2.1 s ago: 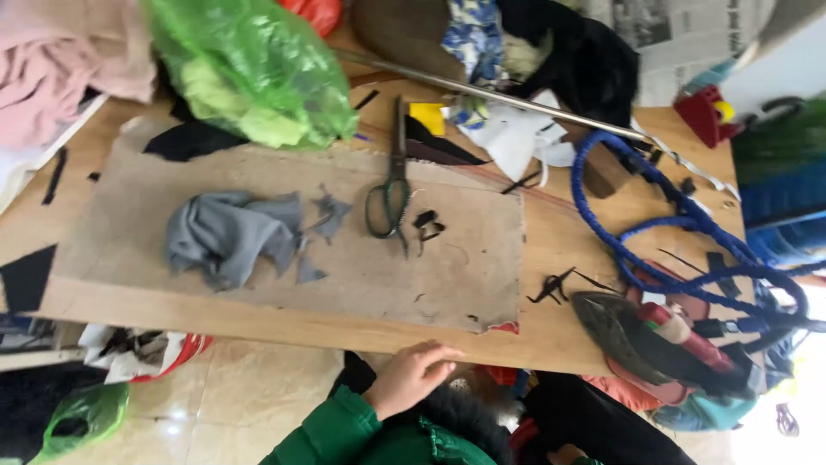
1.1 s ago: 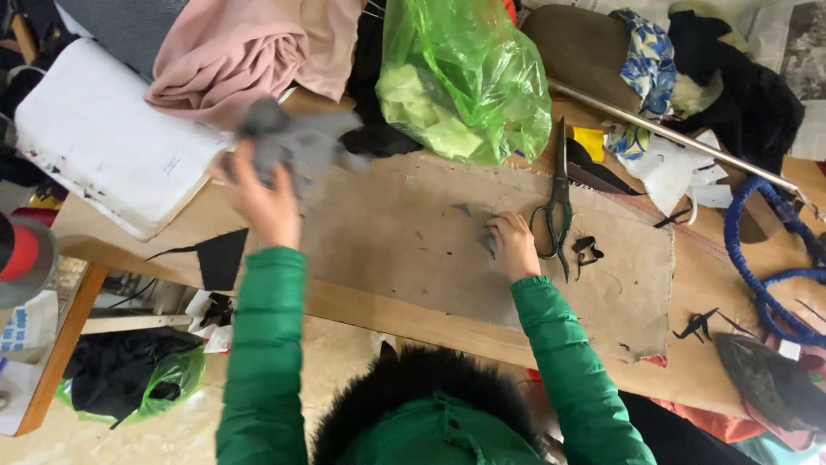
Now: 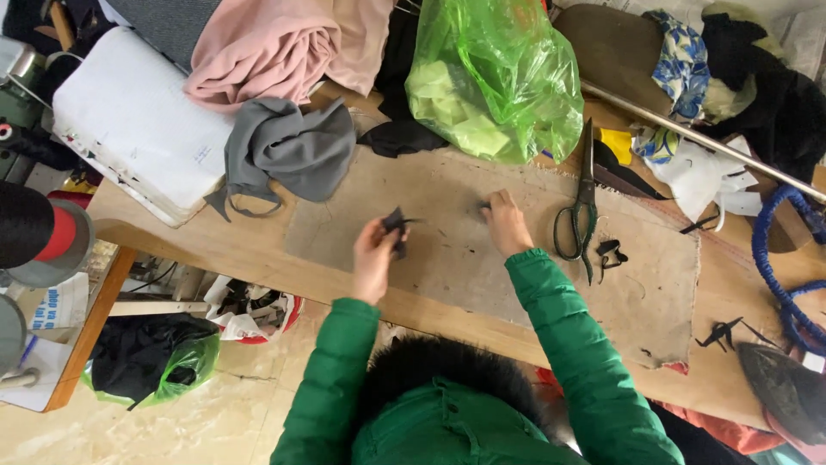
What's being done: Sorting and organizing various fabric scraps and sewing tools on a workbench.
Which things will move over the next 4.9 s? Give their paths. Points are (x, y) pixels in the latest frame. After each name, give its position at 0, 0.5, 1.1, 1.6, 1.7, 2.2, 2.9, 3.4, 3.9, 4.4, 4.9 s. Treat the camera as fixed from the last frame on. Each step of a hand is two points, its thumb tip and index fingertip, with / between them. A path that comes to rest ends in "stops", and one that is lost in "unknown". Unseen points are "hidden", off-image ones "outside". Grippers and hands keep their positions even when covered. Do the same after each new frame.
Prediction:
bunch of mostly black fabric scraps: (394, 230) (442, 240) (537, 265) (622, 314) (630, 317) (664, 316) (619, 301) (610, 310) (623, 299) (683, 276) (661, 282)
tangled black strip: (720, 333) (720, 333) (720, 333) (702, 322) (695, 320) (715, 315) hidden hidden hidden hidden hidden
narrow white strip: hidden hidden hidden hidden hidden hidden hidden (719, 205) (718, 193) (676, 256) (652, 261)
ragged white fabric scrap: (736, 187) (736, 187) (736, 187) (736, 187) (736, 187) (736, 187) (736, 187) (736, 187) (736, 187) (736, 187) (711, 166)
left hand: (397, 232)/(392, 218) (449, 248)/(447, 238) (541, 252)/(540, 258) (635, 297)/(638, 303) (644, 303)/(645, 311) (663, 283)/(675, 303) (624, 283)/(631, 284) (614, 275)/(609, 298) (620, 267)/(625, 285) (681, 259)/(693, 266) (664, 271)/(665, 259)
right hand: (484, 212)/(485, 206) (529, 243)/(534, 237) (602, 264)/(604, 255) (718, 314)/(725, 314) (697, 313)/(710, 314) (692, 314)/(701, 304) (716, 322)/(717, 317) (715, 254)/(720, 250) (684, 211)/(686, 205) (696, 290)/(693, 287) (700, 206)/(704, 173)

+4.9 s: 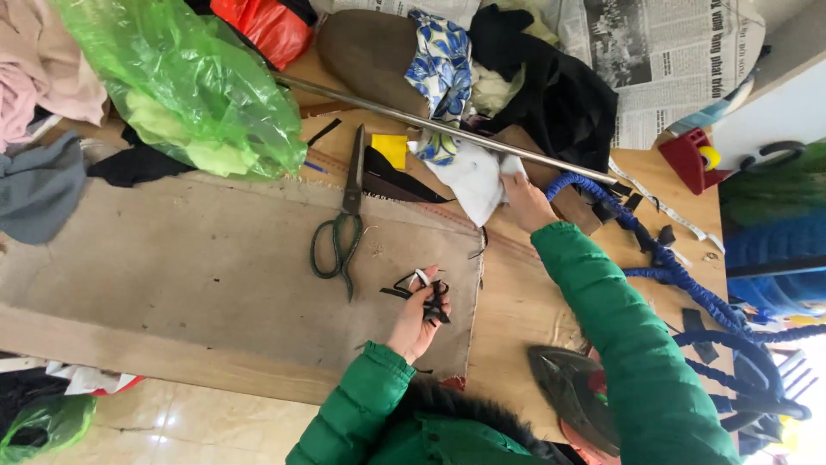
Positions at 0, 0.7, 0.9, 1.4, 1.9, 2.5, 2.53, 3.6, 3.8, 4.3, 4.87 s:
bunch of mostly black fabric scraps: (430, 298) (438, 294) (444, 301) (403, 292) (401, 296) (408, 288) (409, 288) (404, 284) (403, 285) (440, 300) (437, 300)
ragged white fabric scrap: (508, 168) (555, 212) (454, 276) (410, 295) (409, 300) (420, 295) (421, 295) (416, 310) (415, 312) (453, 335) (449, 326)
white half-moon pad: (472, 178) (472, 178) (472, 178) (500, 168) (582, 41) (559, 56) stops
yellow fabric scrap: (390, 150) (390, 150) (390, 150) (390, 150) (390, 150) (385, 146) (381, 145) (398, 274) (396, 277) (432, 293) (433, 287)
dark tapered fabric scrap: (398, 181) (398, 181) (398, 181) (398, 181) (398, 181) (390, 177) (391, 177) (432, 281) (435, 283) hidden hidden
left hand: (434, 286)/(437, 273) (443, 287)/(449, 274) (437, 278)/(447, 275) (407, 281)/(401, 276) (394, 277)/(398, 285) (406, 267)/(400, 265) (406, 268)/(400, 265) (413, 269)/(414, 270) (411, 270)/(410, 270) (452, 291)/(450, 286) (449, 289)/(447, 288)
right hand: (507, 209)/(504, 175) (542, 225)/(542, 213) (458, 294)/(464, 273) (533, 157)/(566, 130) (573, 115)/(621, 90) (397, 162)/(404, 156) (391, 165)/(398, 160) (454, 270)/(449, 262) (480, 226)/(484, 221) (455, 291)/(462, 289) (716, 311)/(714, 318)

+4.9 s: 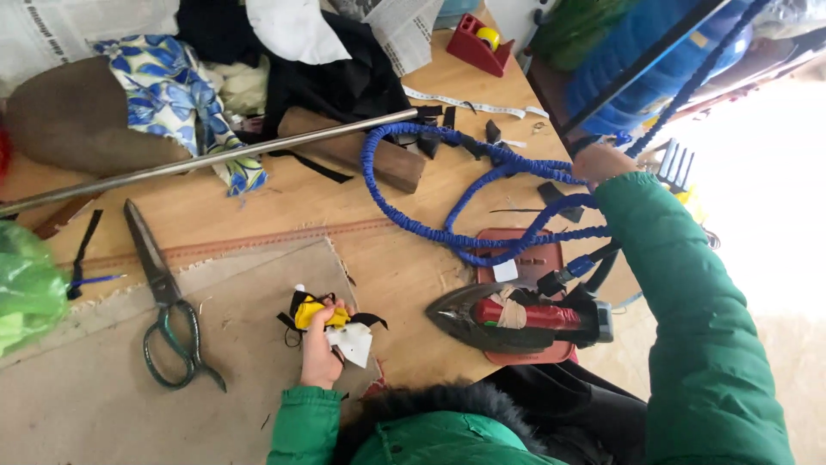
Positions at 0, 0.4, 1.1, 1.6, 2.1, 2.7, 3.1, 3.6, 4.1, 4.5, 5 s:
bunch of mostly black fabric scraps: (330, 323) (332, 320) (332, 325) (333, 323) (336, 322) (336, 316) (338, 314) (343, 282) (281, 334) (299, 305) (310, 309)
ragged white fabric scrap: (351, 342) (354, 340) (355, 344) (354, 341) (356, 341) (360, 334) (359, 333) (379, 310) hidden hidden hidden
white half-moon pad: (294, 26) (294, 26) (294, 26) (294, 26) (294, 26) (294, 26) (294, 26) (294, 26) (294, 26) (277, 25) outside
yellow fabric scrap: (318, 315) (321, 311) (320, 316) (320, 314) (321, 312) (322, 305) (323, 306) (319, 289) (265, 345) hidden hidden
bunch of black strips: (558, 200) (541, 198) (509, 135) (527, 132) (532, 129) (425, 100) (455, 78) (342, 259) hidden hidden hidden
left hand: (335, 306)/(335, 305) (337, 307)/(332, 304) (335, 310)/(334, 306) (335, 309)/(335, 303) (335, 308)/(337, 302) (341, 301)/(337, 299) (342, 300)/(338, 296) (340, 282)/(352, 267) (291, 330)/(270, 319) (323, 316)/(300, 311) (300, 310)/(302, 312)
right hand: (574, 170)/(576, 176) (545, 215)/(561, 200) (512, 131)/(525, 130) (544, 119)/(545, 122) (533, 131)/(542, 131) (424, 117)/(429, 94) (480, 55)/(481, 48) (358, 269)/(350, 262) (307, 179)/(298, 152) (321, 53)/(335, 50) (409, 10)/(418, 14)

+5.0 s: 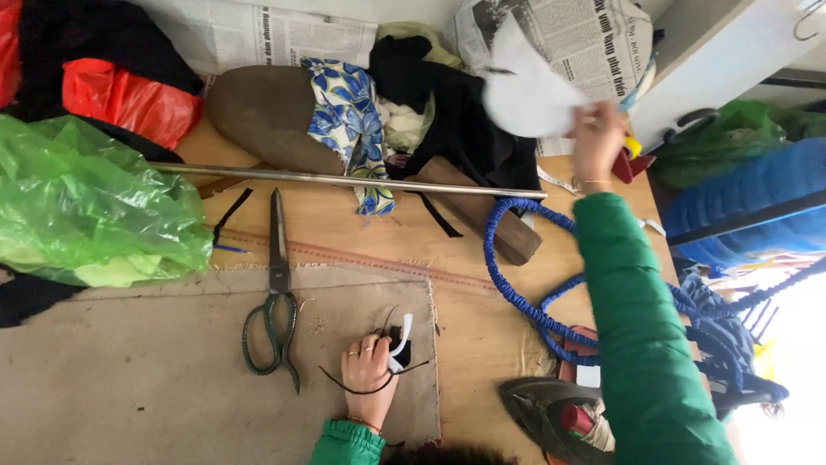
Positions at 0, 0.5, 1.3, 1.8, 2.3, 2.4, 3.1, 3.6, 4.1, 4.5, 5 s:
white half-moon pad: (527, 88) (590, 180) (576, 193) stops
large black cloth: (475, 139) (475, 139) (513, 89) (455, 42) outside (382, 14) (394, 50) stops
long metal rod: (351, 181) (351, 181) (351, 181) (351, 181) (351, 181) (351, 181) (332, 217) (350, 213) stops
wooden block: (478, 211) (478, 211) (478, 211) (478, 211) (478, 211) (478, 211) (460, 252) (440, 280) stops
blue ruched iron hose: (549, 282) (549, 282) (549, 282) (549, 282) (549, 282) (549, 282) (547, 318) (558, 316) stops
black fabric piece: hidden hidden hidden hidden (465, 149) (465, 149) (465, 149) (476, 152) (464, 167) (446, 160) (559, 149)
right hand: (579, 110)/(587, 116) (630, 158)/(650, 147) (605, 13)/(604, 10) unknown

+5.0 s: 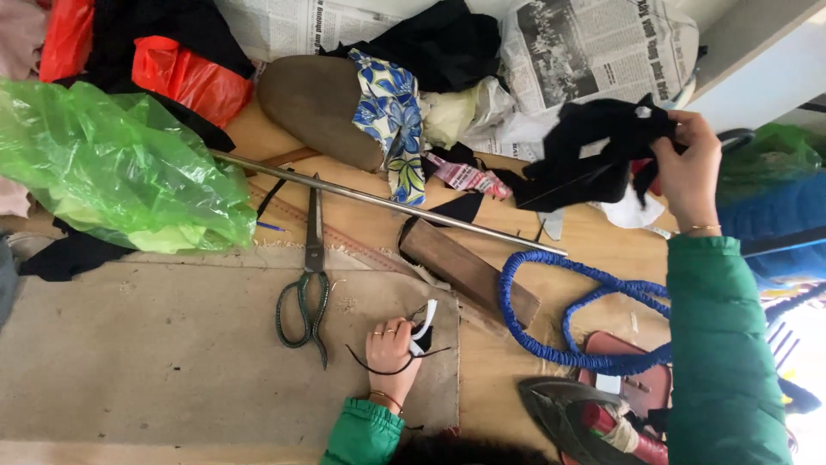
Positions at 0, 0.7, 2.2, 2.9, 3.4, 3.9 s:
bunch of mostly black fabric scraps: (416, 336) (249, 418) (329, 387) (329, 385) (330, 386) (321, 369)
yellow fabric scrap: hidden (219, 427) hidden hidden hidden (303, 367)
pink printed wrapper: (470, 178) (470, 178) (470, 178) (440, 157) (467, 169) (467, 169)
black fabric piece: (596, 149) (570, 239) (577, 201) (577, 201) (578, 196) (517, 228)
left hand: (419, 323)/(410, 333) (284, 413)/(253, 398) (347, 377)/(353, 366) (346, 367)/(351, 366) (344, 374)/(354, 364) (336, 357)/(331, 354)
right hand: (663, 143)/(666, 118) (608, 238)/(599, 222) (497, 191)/(513, 155) (445, 176)/(475, 149) (508, 203)/(510, 193) (464, 250)/(464, 238)

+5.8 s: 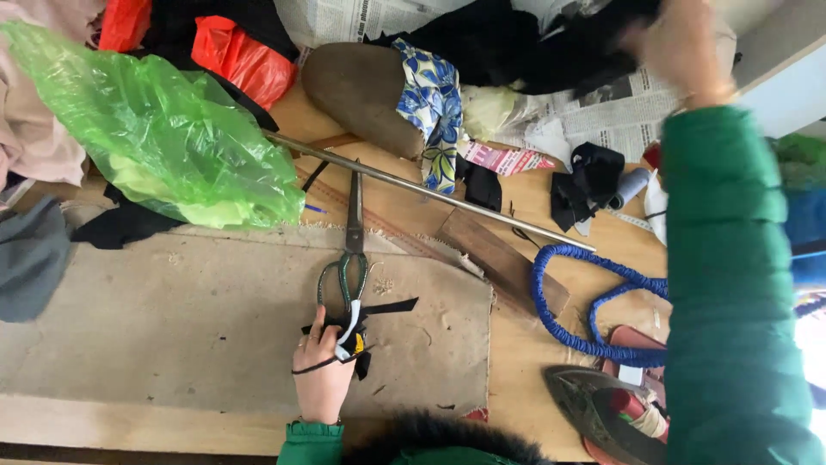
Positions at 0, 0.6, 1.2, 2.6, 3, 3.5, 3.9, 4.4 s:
bunch of mostly black fabric scraps: (343, 341) (344, 342) (342, 349) (399, 299) (384, 297) (419, 338) (412, 336) (407, 342)
yellow fabric scrap: (357, 342) (355, 345) (352, 347) (375, 302) (356, 301) (391, 313) (374, 312) (383, 325)
pink printed wrapper: (506, 159) (506, 159) (506, 159) (497, 193) (518, 167) stops
black fabric piece: (587, 49) (533, 115) stops
long black fabric remnant: (586, 185) (586, 185) (605, 176) (413, 251) (385, 262) (431, 294) (487, 158) (555, 94)
left hand: (348, 342)/(337, 342) (340, 340)/(340, 333) (344, 342)/(335, 333) (401, 301)/(400, 284) (405, 299)/(400, 283) (420, 348)/(413, 318) (400, 333)/(407, 324) (414, 343)/(405, 325)
right hand: (602, 65)/outside (489, 194)/(478, 182) (633, 168)/(627, 156) (434, 301)/(424, 282) (393, 365)/(396, 302) (422, 274)/(422, 273) (536, 71)/(542, 84) (568, 135)/(563, 116)

